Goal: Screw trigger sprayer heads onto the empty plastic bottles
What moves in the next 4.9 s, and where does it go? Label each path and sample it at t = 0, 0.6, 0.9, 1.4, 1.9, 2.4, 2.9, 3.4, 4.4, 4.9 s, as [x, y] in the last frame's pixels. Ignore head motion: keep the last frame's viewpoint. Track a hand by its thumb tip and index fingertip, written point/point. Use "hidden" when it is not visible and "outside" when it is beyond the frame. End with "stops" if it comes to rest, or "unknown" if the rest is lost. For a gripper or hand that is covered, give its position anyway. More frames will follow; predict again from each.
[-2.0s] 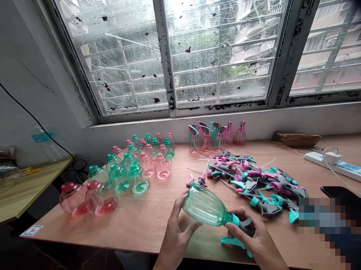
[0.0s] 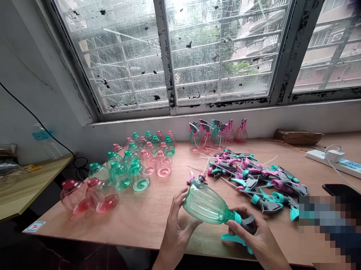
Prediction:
left hand: [201, 217]/[189, 193] [200, 218]/[190, 193] [197, 215]/[189, 195] [196, 216]/[189, 197] [198, 218]/[189, 197] [198, 217]/[193, 199] [192, 210]/[191, 193] [196, 215]/[191, 196] [200, 218]/[190, 194] [201, 218]/[190, 193]
right hand: [228, 219]/[228, 215] [229, 220]/[229, 215] [227, 220]/[229, 216] [227, 220]/[228, 215] [229, 216]/[228, 213] [234, 212]/[231, 210] [232, 215]/[231, 213] [229, 219]/[229, 213] stops

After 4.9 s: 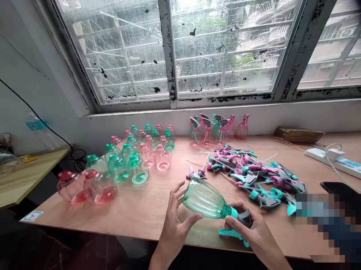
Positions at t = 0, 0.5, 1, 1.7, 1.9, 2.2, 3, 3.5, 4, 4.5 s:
green translucent plastic bottle: [205, 199] [207, 202] [207, 197] [204, 202] [200, 205] [205, 212] [204, 186] [243, 101] [234, 135] [232, 137]
teal and grey trigger sprayer head: [241, 221] [245, 223] [244, 222] [244, 222] [239, 224] [247, 224] [252, 196] [263, 98] [242, 122] [238, 123]
left hand: [200, 211]/[190, 187] [203, 218]/[191, 192] [197, 211]/[189, 186] [201, 222]/[186, 188] [193, 219]/[178, 185] [202, 235]/[184, 189] [200, 218]/[185, 182] [204, 222]/[189, 186] [207, 229]/[203, 196] [208, 229]/[204, 195]
right hand: [226, 215]/[226, 211] [230, 209]/[227, 222] [225, 216]/[226, 220] [225, 223]/[223, 214] [221, 227]/[219, 217] [227, 225]/[228, 229] [241, 201]/[236, 185] [250, 100]/[254, 97] [237, 123]/[239, 121] [235, 124]/[238, 122]

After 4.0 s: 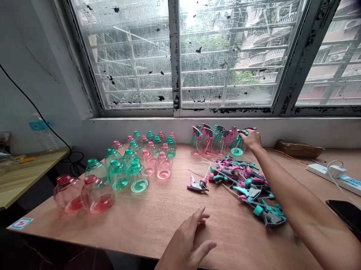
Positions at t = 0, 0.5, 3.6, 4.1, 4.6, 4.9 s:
green translucent plastic bottle: [138, 177] [138, 177] [201, 211] [202, 209] [202, 208] [196, 204]
teal and grey trigger sprayer head: [252, 194] [252, 194] [252, 194] [254, 198] [289, 207] [281, 215]
left hand: [210, 247]/[206, 208] [211, 247]/[207, 208] [208, 228]/[191, 193] [210, 228]/[194, 193] [204, 223]/[192, 193] [193, 216]/[185, 190]

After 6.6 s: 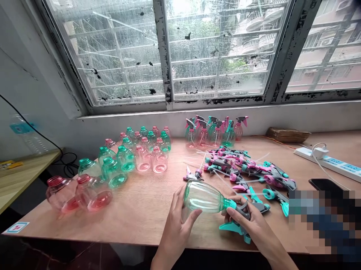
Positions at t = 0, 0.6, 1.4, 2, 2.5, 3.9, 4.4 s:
left hand: [196, 206]/[189, 184] [200, 211]/[190, 185] [195, 211]/[189, 190] [200, 214]/[187, 187] [197, 212]/[188, 191] [199, 213]/[190, 188] [200, 213]/[188, 189]
right hand: [228, 206]/[227, 202] [225, 212]/[226, 209] [227, 214]/[227, 210] [227, 213]/[227, 211] [224, 216]/[225, 210] [229, 213]/[228, 208] [225, 216]/[225, 210]

